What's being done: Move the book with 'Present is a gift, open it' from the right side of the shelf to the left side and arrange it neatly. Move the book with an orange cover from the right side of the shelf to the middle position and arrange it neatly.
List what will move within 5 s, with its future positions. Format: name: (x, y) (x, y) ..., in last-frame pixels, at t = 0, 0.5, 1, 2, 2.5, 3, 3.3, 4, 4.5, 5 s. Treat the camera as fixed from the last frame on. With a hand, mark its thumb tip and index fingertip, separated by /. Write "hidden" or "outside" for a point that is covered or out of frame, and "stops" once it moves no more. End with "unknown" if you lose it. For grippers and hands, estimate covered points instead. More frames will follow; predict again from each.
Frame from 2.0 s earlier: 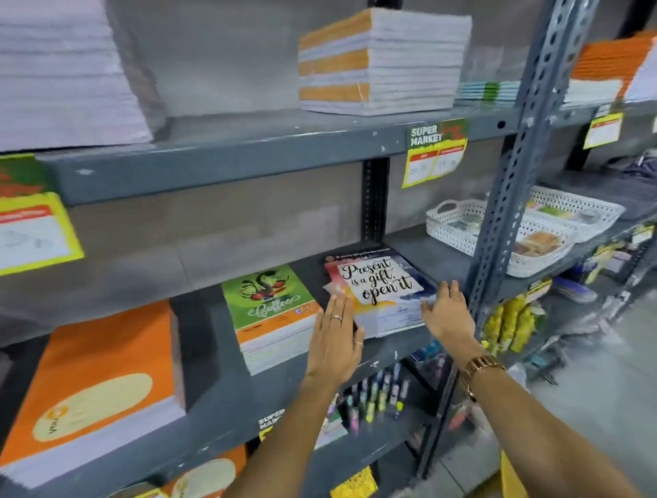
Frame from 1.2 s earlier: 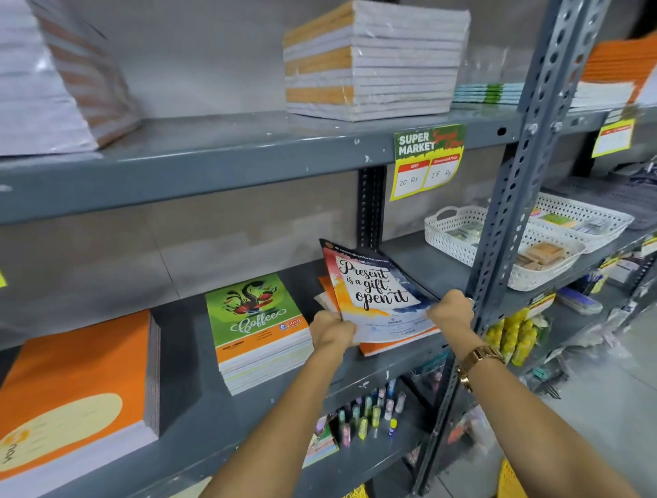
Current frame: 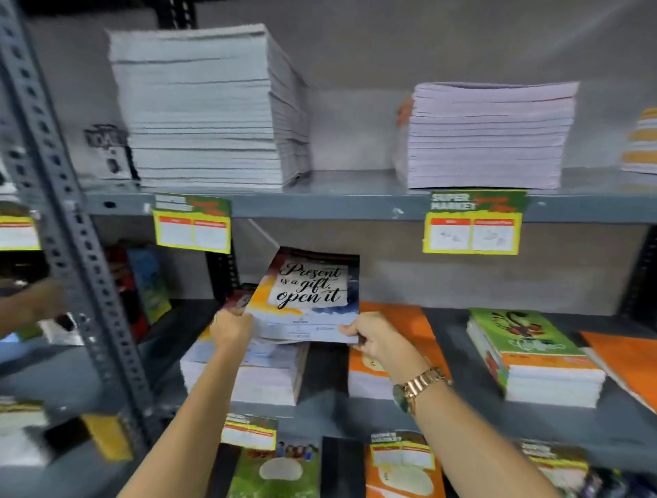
'Present is a gift, open it' book: (308, 295) (266, 324) (249, 322) stops
orange notebook with oval label: (631, 366) (631, 366) (631, 366) outside outside (551, 302) (454, 303) (392, 333) (385, 336) (385, 336)
left hand: (242, 318)/(250, 321) (196, 347)/(199, 345) (357, 302)/(362, 294) outside outside (504, 329)/(505, 327) (411, 333)/(413, 329) (371, 344)/(357, 337) (523, 341)/(520, 328) outside/(656, 380)
right hand: (337, 336)/(341, 324) (291, 345)/(299, 353) (425, 336)/(431, 320) outside outside (599, 335)/(602, 331) (491, 337)/(488, 328) (452, 346)/(449, 351) (629, 351)/(621, 337) outside

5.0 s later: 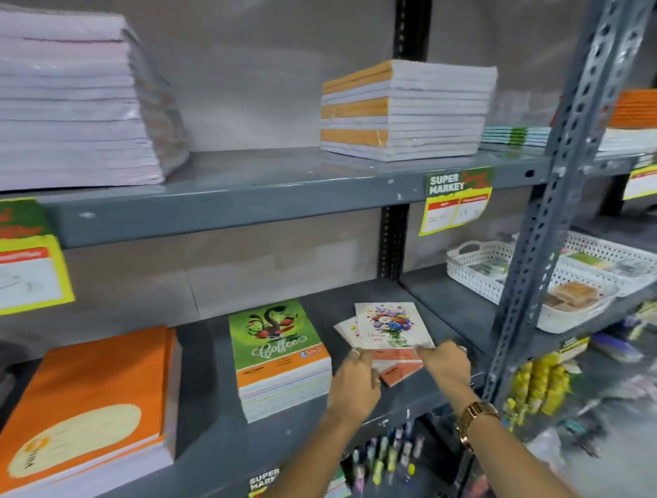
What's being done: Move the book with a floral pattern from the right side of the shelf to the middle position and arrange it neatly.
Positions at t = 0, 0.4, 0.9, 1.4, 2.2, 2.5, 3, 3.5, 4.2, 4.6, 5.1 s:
floral cover notebook: (394, 330) (395, 329) (392, 305) (290, 321) (267, 344) (267, 344) (267, 344) (267, 344) (267, 344) (267, 344) hidden
floral cover notebook: (380, 359) (380, 359) (380, 359) (380, 359) (380, 359) (380, 359) (386, 342) (390, 333) (309, 304) (264, 336) (260, 340)
left hand: (372, 366)/(373, 349) (406, 407)/(376, 363) (386, 428)/(367, 379) (321, 460)/(306, 405) (316, 462)/(299, 416) (346, 440)/(334, 398) (379, 415)/(366, 376) (377, 418)/(367, 378) (324, 443)/(319, 404) (267, 455)/(265, 419) (207, 384)/(213, 381)
right hand: (415, 346)/(433, 358) (412, 350)/(425, 361) (428, 319)/(429, 315) (336, 338)/(343, 325) (347, 334)/(355, 336) (388, 348)/(397, 345) (402, 357)/(433, 350) (417, 337)/(435, 336) (351, 303)/(354, 307) (306, 334)/(312, 339) (307, 327)/(322, 331)

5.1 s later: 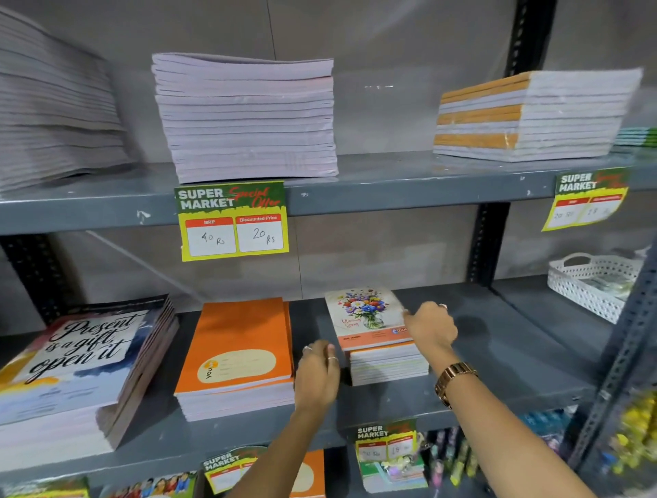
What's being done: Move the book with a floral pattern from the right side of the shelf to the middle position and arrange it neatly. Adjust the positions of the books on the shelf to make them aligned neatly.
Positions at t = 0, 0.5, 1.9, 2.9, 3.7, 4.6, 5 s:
left hand: (330, 343)/(331, 343) (346, 318)/(343, 315) (348, 308)/(347, 312) (373, 341)/(370, 318) (361, 348)/(335, 314) (215, 391)/(215, 353) (213, 390)/(220, 354)
right hand: (408, 311)/(421, 318) (415, 295)/(410, 311) (420, 298)/(403, 313) (408, 340)/(403, 333) (399, 348)/(402, 323) (251, 378)/(255, 346) (253, 387)/(263, 356)

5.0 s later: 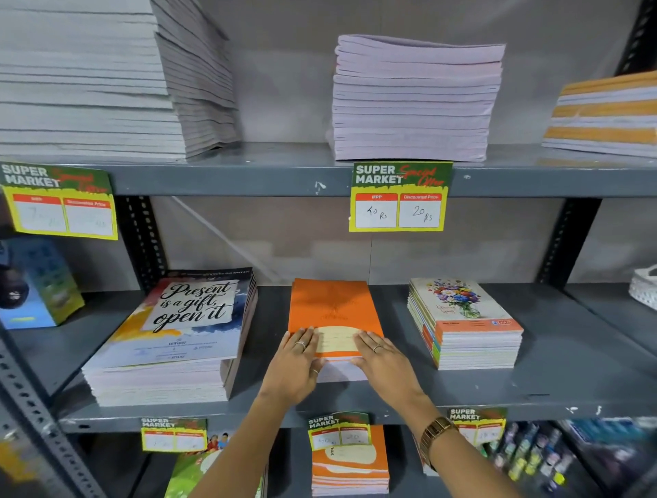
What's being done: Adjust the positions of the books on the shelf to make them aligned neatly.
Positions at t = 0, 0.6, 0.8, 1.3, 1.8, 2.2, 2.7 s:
left hand: (329, 356)/(316, 326) (326, 362)/(317, 322) (301, 354)/(287, 312) (208, 372)/(193, 326) (150, 366)/(162, 336) (145, 361)/(159, 336) (151, 359)/(156, 341)
right hand: (350, 359)/(354, 333) (352, 347)/(357, 360) (350, 334)/(355, 328) (238, 355)/(242, 328) (168, 375)/(192, 334) (186, 385)/(195, 359) (192, 397)/(196, 368)

